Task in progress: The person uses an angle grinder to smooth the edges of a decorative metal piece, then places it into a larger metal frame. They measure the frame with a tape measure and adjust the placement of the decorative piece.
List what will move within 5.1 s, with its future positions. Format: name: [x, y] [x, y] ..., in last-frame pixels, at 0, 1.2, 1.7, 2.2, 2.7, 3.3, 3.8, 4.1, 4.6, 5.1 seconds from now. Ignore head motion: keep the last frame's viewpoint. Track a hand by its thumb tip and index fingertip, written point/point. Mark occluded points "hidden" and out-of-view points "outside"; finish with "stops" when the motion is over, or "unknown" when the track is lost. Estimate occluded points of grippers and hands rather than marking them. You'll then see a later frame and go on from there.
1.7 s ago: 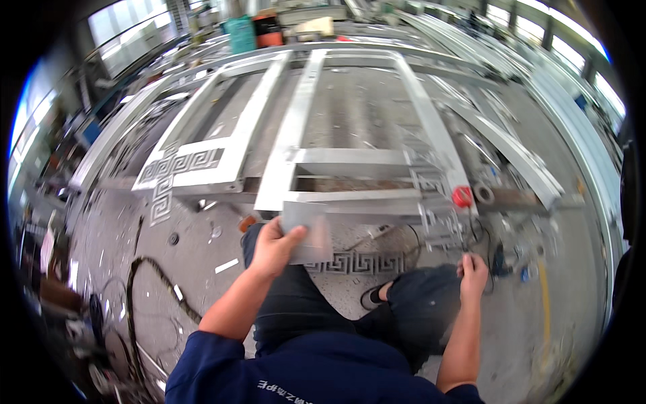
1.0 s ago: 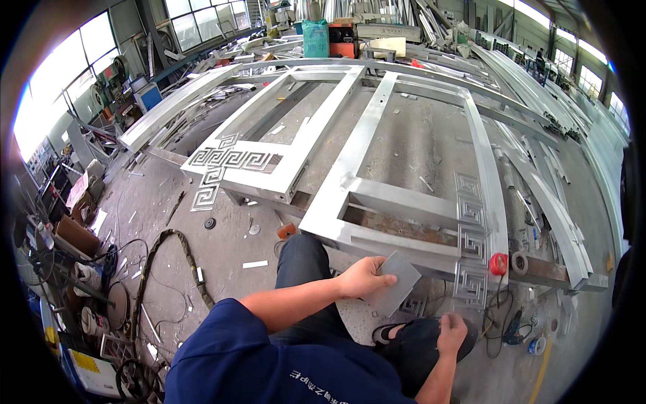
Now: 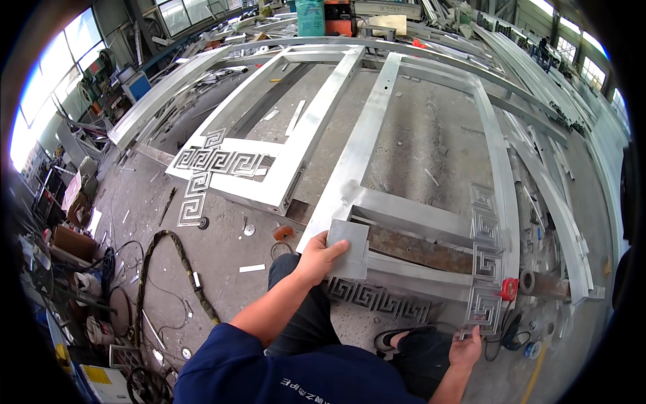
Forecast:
Greek-key decorative metal panel: [487, 261] [517, 201] [517, 212] stops
small square metal plate: [347, 249] [335, 259] [334, 255] [366, 222] [384, 229] [406, 232] [452, 260] stops
short aluminium bar: [404, 271] [404, 271] [404, 271] [421, 267] [432, 309] [461, 266] [496, 290] [445, 245] [412, 247] [415, 247]
left hand: [346, 240]/[347, 234] [325, 246]/[326, 237] [324, 243]/[323, 236] [362, 214]/[361, 211] [379, 231]/[373, 224] [402, 228]/[398, 225] [444, 250]/[441, 242] [367, 237]/[362, 232] [357, 316]/[355, 311] [333, 383]/[327, 387]
right hand: [478, 327]/[480, 318] [520, 244]/[519, 239] [482, 268]/[493, 252] [422, 288]/[434, 265] [434, 327]/[455, 304] [464, 297]/[483, 281] [490, 319]/[504, 310] [455, 272]/[464, 256] [419, 255]/[422, 240] [460, 294]/[465, 289]

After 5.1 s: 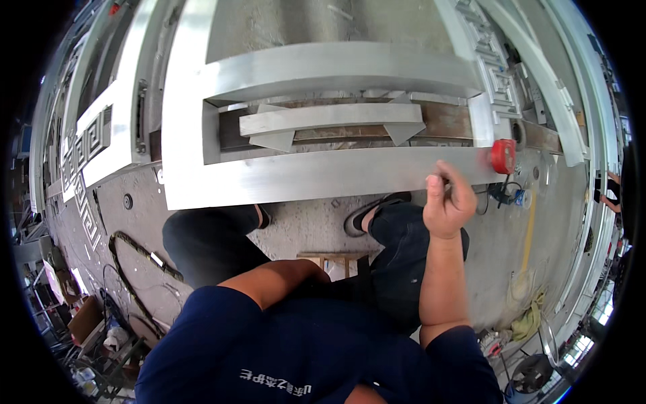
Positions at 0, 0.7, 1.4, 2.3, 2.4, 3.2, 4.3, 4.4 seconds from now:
Greek-key decorative metal panel: [489, 53] [489, 53] [489, 53] [466, 8] [465, 10] [442, 72] [366, 144] [365, 143]
small wooden stool: [333, 263] [328, 252] hidden [313, 265] [313, 265] hidden hidden hidden
left hand: [324, 298]/[321, 301] [318, 254]/[304, 244] [361, 368]/[372, 366] [306, 187]/[284, 143] [309, 187]/[286, 142] [287, 204]/[238, 181] [304, 200]/[284, 148] [331, 223]/[318, 176]
right hand: [433, 175]/[439, 166] [444, 183]/[452, 173] [471, 248]/[475, 241] [469, 63]/[509, 60] [469, 60]/[511, 61] [543, 134]/[560, 139] [462, 243]/[480, 231] [464, 263]/[475, 256]

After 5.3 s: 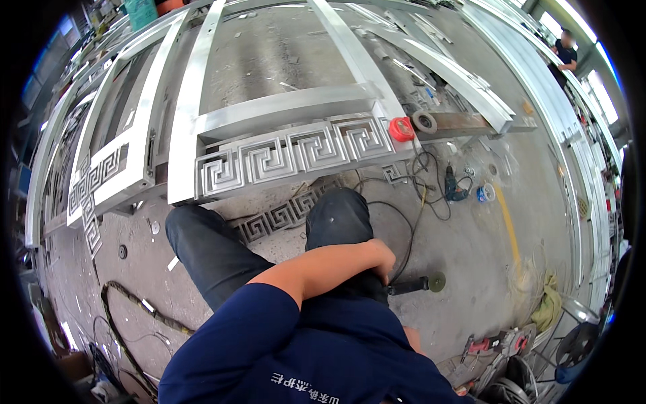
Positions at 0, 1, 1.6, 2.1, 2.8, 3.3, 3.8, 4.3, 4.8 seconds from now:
red tape measure: [402, 129] [402, 129] [402, 129] [402, 129] [402, 129] [402, 129] [402, 129] [399, 131] [404, 111]
black smartphone: hidden [411, 292] [404, 281] [407, 307] [389, 334] hidden hidden hidden hidden
left hand: [384, 287]/[379, 271] [404, 253]/[400, 268] [395, 246]/[396, 258] [405, 277]/[402, 281] [387, 310]/[388, 304] [389, 321]/[388, 310] [332, 236]/[337, 202] [258, 201]/[248, 150] [252, 196]/[247, 148]
right hand: [395, 331]/[394, 330] [434, 313]/[426, 311] [427, 304]/[416, 298] [423, 310]/[396, 307] [386, 342]/[389, 329] [381, 338]/[393, 319] [423, 255]/[435, 237] [390, 139]/[408, 126] [395, 120]/[412, 103]

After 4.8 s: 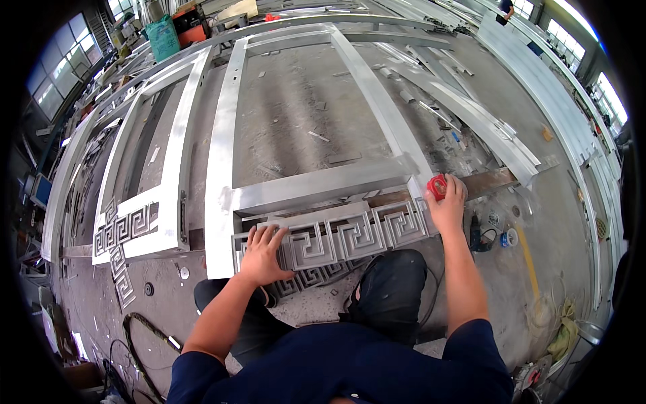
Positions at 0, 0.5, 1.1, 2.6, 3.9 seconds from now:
Greek-key decorative metal panel: [332, 238] [326, 214] [327, 214] [333, 217] [334, 218]
left hand: [291, 273]/[285, 228] [289, 250]/[281, 204] [289, 239]/[281, 207] [315, 250]/[302, 229] [297, 243]/[279, 220]
right hand: [428, 194]/[446, 175] [404, 197]/[418, 186] [403, 193]/[417, 192] [409, 202]/[415, 199] [376, 205]/[397, 189]

